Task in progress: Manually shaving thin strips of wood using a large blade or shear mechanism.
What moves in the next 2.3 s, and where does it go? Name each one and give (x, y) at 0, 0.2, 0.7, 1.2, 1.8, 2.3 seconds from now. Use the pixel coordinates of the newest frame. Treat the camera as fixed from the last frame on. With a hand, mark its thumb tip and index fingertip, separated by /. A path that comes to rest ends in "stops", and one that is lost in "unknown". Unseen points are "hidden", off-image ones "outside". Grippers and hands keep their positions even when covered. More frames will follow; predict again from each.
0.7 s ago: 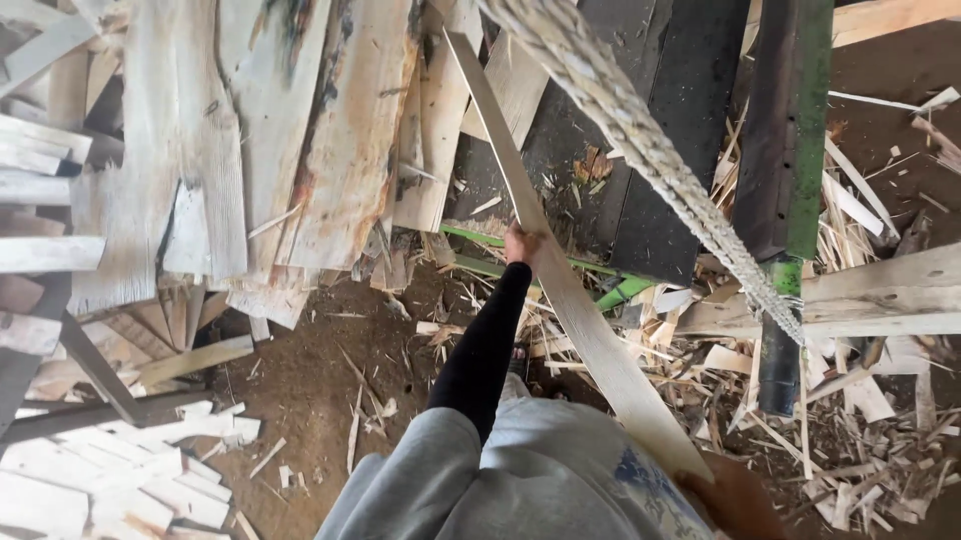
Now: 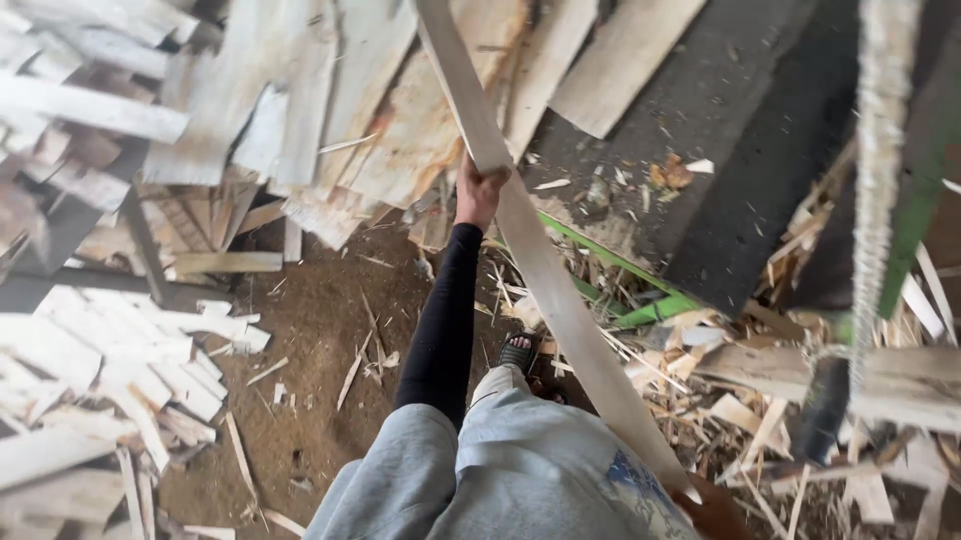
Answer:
long thin pale wood strip: (517, 218) (477, 225) (372, 168) (306, 150) (296, 116) (327, 125)
left hand: (502, 175)/(491, 143) (456, 170)/(442, 141) (333, 152)/(315, 142) (320, 158)/(309, 161) (294, 132)/(282, 139) (370, 140)/(366, 146)
right hand: (672, 486)/(674, 476) (673, 451)/(678, 437) (593, 301)/(594, 285) (539, 206)/(542, 201) (465, 161)/(470, 159) (487, 137)/(494, 139)

